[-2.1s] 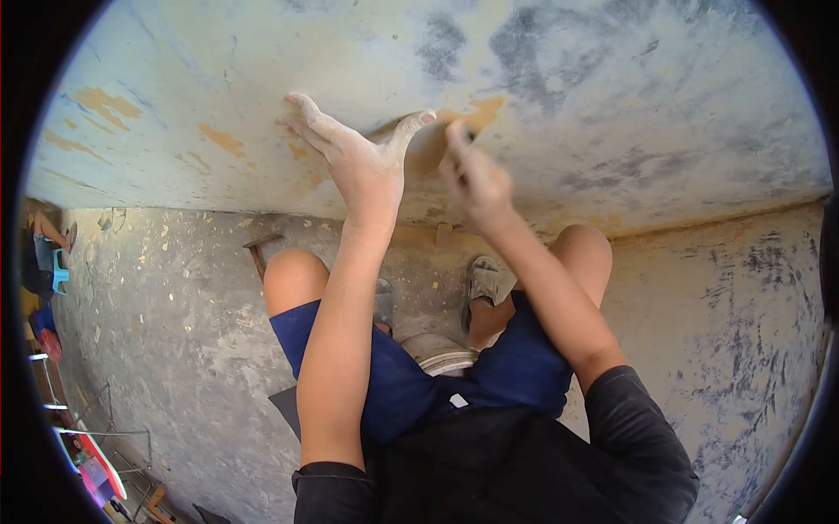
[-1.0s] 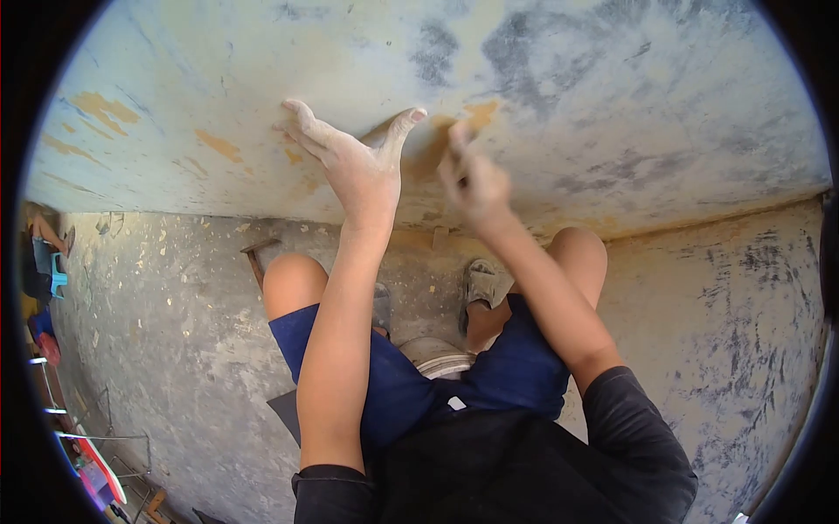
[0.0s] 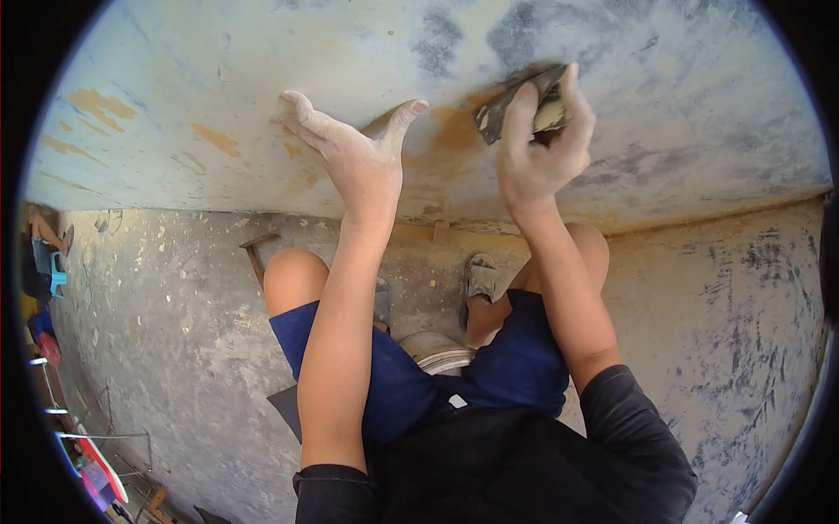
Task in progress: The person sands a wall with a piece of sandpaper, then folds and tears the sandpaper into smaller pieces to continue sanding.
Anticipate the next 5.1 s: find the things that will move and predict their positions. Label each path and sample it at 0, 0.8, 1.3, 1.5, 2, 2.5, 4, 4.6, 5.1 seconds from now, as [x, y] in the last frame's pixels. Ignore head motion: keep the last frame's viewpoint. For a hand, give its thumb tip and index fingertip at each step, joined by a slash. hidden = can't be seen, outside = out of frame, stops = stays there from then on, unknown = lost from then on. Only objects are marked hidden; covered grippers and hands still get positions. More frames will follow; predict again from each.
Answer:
worn gray piece of sandpaper: [522, 106] [504, 117] [437, 154] [483, 136] [419, 191] [442, 196] [436, 188] [426, 188] [418, 202]
left hand: [430, 106]/[291, 95] [431, 108]/[291, 97] [418, 102]/[291, 92] [385, 97]/[283, 98] [359, 134]/[317, 143] [425, 175]/[426, 178] [425, 168]/[427, 168] [418, 168]/[420, 167] [407, 168]/[409, 169]
right hand: [519, 88]/[564, 64] [505, 101]/[538, 68] [437, 161]/[431, 131] [482, 119]/[514, 92] [420, 205]/[429, 165] [444, 190]/[453, 184] [435, 173]/[437, 168] [426, 175]/[429, 171] [418, 180]/[420, 181]

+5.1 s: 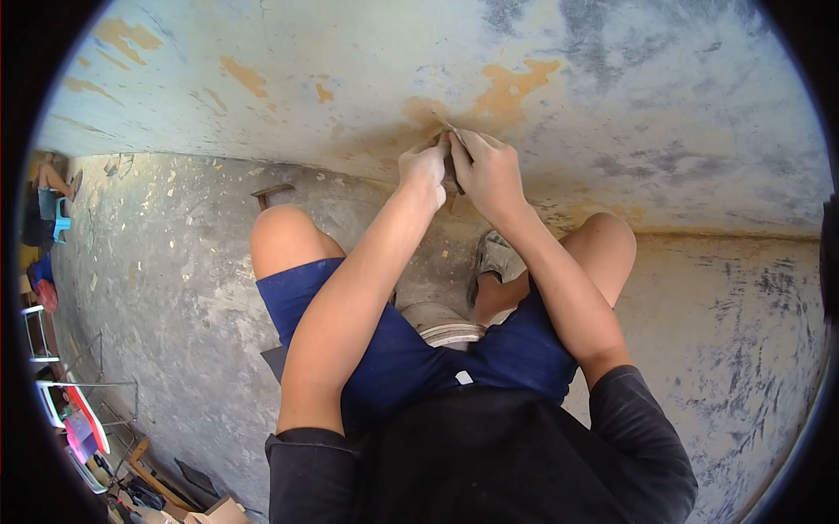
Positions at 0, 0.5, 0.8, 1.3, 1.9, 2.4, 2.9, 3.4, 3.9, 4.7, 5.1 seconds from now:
worn gray piece of sandpaper: [451, 164] [461, 177] [456, 181] [449, 174] [443, 172] [451, 178] [450, 180] [452, 182] [447, 169] stops
left hand: [442, 128]/[444, 130] [451, 149]/[440, 149] [450, 151]/[440, 152] [436, 160]/[439, 159] [434, 133]/[428, 132] [445, 132]/[445, 133] [447, 135]/[442, 138] [447, 137]/[442, 140] [417, 87]/[359, 118] [392, 56]/[365, 102] [388, 56]/[367, 100]
right hand: [456, 139]/[457, 141] [472, 143]/[477, 138] [463, 137]/[463, 141] [451, 132]/[456, 140] [449, 129]/[455, 142] [455, 135]/[460, 146] [460, 134]/[464, 144] [462, 131]/[466, 137] [460, 135]/[461, 135] [463, 137]/[463, 136] [459, 137]/[467, 142]

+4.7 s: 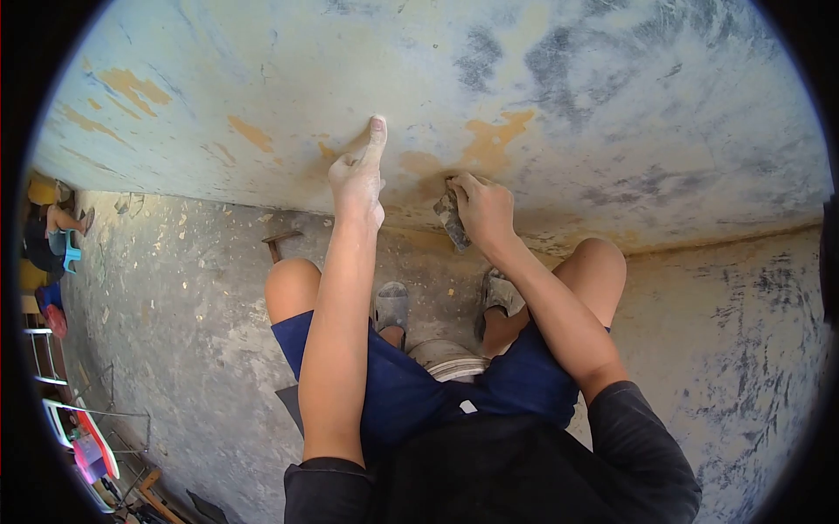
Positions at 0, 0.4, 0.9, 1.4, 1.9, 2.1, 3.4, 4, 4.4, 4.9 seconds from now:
left hand: [384, 116]/[364, 156] [380, 116]/[365, 154] [381, 116]/[366, 156] [380, 116]/[367, 156] [382, 116]/[368, 157] [382, 116]/[367, 158] [381, 117]/[372, 157] [382, 116]/[362, 159] [380, 118]/[365, 157] [443, 210]/[415, 200]

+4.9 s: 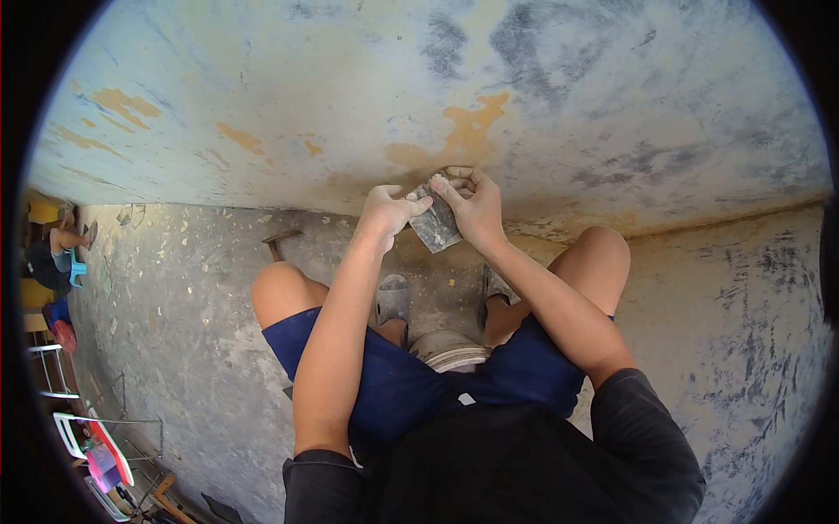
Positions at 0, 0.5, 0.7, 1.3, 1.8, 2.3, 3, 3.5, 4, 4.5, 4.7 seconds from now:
worn gray piece of sandpaper: [434, 219] [424, 192] [423, 189] [431, 189] [434, 188] [433, 188] [431, 191] [436, 189] [436, 184] [431, 190] [433, 192]
left hand: [432, 200]/[405, 192] [424, 169]/[414, 173] [422, 167]/[413, 168] [425, 168]/[421, 163] [433, 165]/[426, 161] [431, 166]/[422, 165] [430, 167]/[422, 165] [438, 167]/[427, 163] [434, 161]/[425, 161] stops
right hand: [439, 178]/[443, 180] [429, 183]/[426, 183] [425, 182]/[421, 183] [427, 179]/[419, 183] [432, 181]/[423, 184] [436, 179]/[427, 183] [435, 180]/[427, 184] [443, 178]/[433, 182] [444, 172]/[434, 179] [439, 178]/[438, 184] [440, 179]/[439, 183]

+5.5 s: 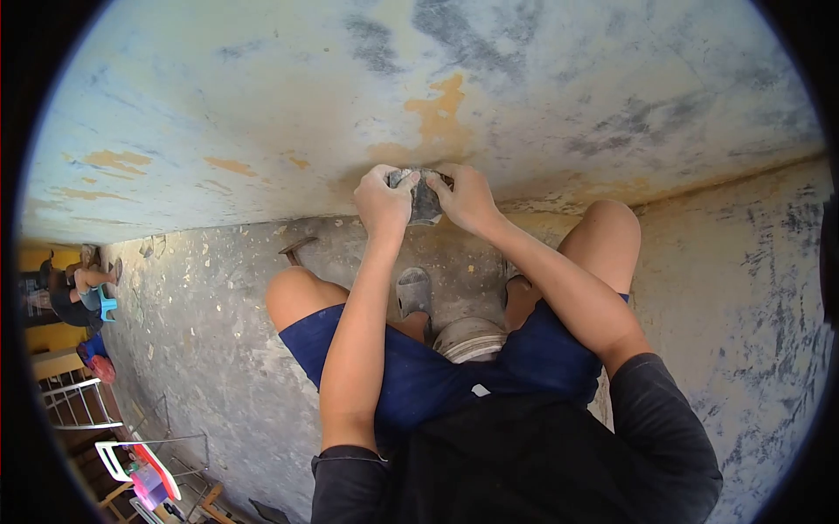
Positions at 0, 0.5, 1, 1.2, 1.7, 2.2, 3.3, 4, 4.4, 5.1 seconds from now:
worn gray piece of sandpaper: [421, 195] [426, 167] [425, 166] [426, 169] [425, 175] [427, 163] [428, 166] [426, 160] [425, 159] [428, 179]
left hand: [412, 175]/[398, 178] [421, 154]/[407, 170] [416, 155]/[414, 174] [417, 157]/[416, 175] [420, 163]/[419, 176] [423, 157]/[419, 175] [421, 153]/[415, 168] [419, 151]/[414, 169] [414, 150]/[410, 171] [421, 163]/[417, 182]
right hand: [426, 179]/[432, 174] [442, 166]/[454, 164] [431, 162]/[442, 163] [436, 165]/[446, 167] [437, 171]/[442, 174] [438, 170]/[448, 173] [442, 167]/[447, 168] [436, 166]/[447, 167] [433, 161]/[441, 161] [443, 174]/[444, 174]

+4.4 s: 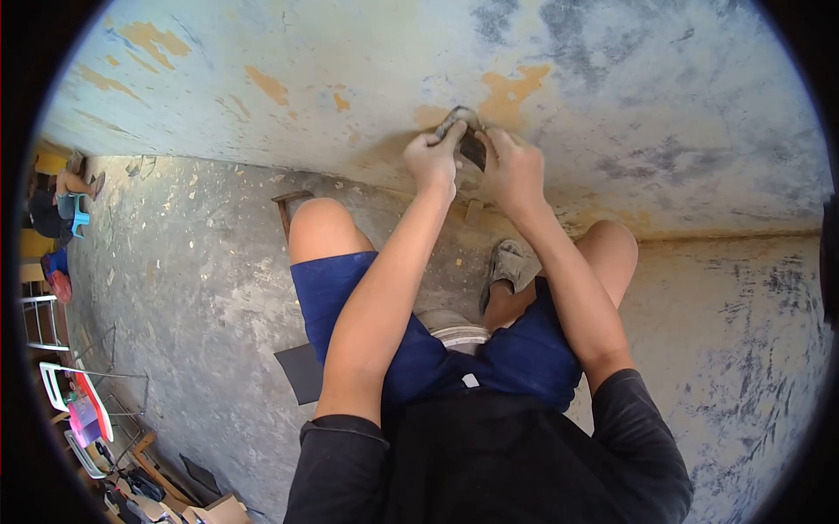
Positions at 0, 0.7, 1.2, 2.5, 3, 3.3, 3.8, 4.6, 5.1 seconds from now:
worn gray piece of sandpaper: [468, 136] [460, 158] [470, 150] [470, 132] [468, 139] [474, 134] [490, 143] [509, 135] [530, 103]
left hand: [458, 126]/[447, 144] [455, 141]/[446, 158] [463, 135]/[454, 154] [464, 118]/[451, 137] [462, 123]/[444, 144] [468, 117]/[448, 141] [495, 125]/[467, 147] [509, 117]/[476, 136] [528, 86]/[490, 107]
right hand: [479, 139]/[485, 142] [478, 156]/[478, 156] [482, 149]/[489, 152] [484, 141]/[489, 143] [484, 147]/[485, 148] [486, 142]/[491, 143] [507, 148]/[512, 153] [524, 138]/[531, 149] [539, 114]/[546, 120]

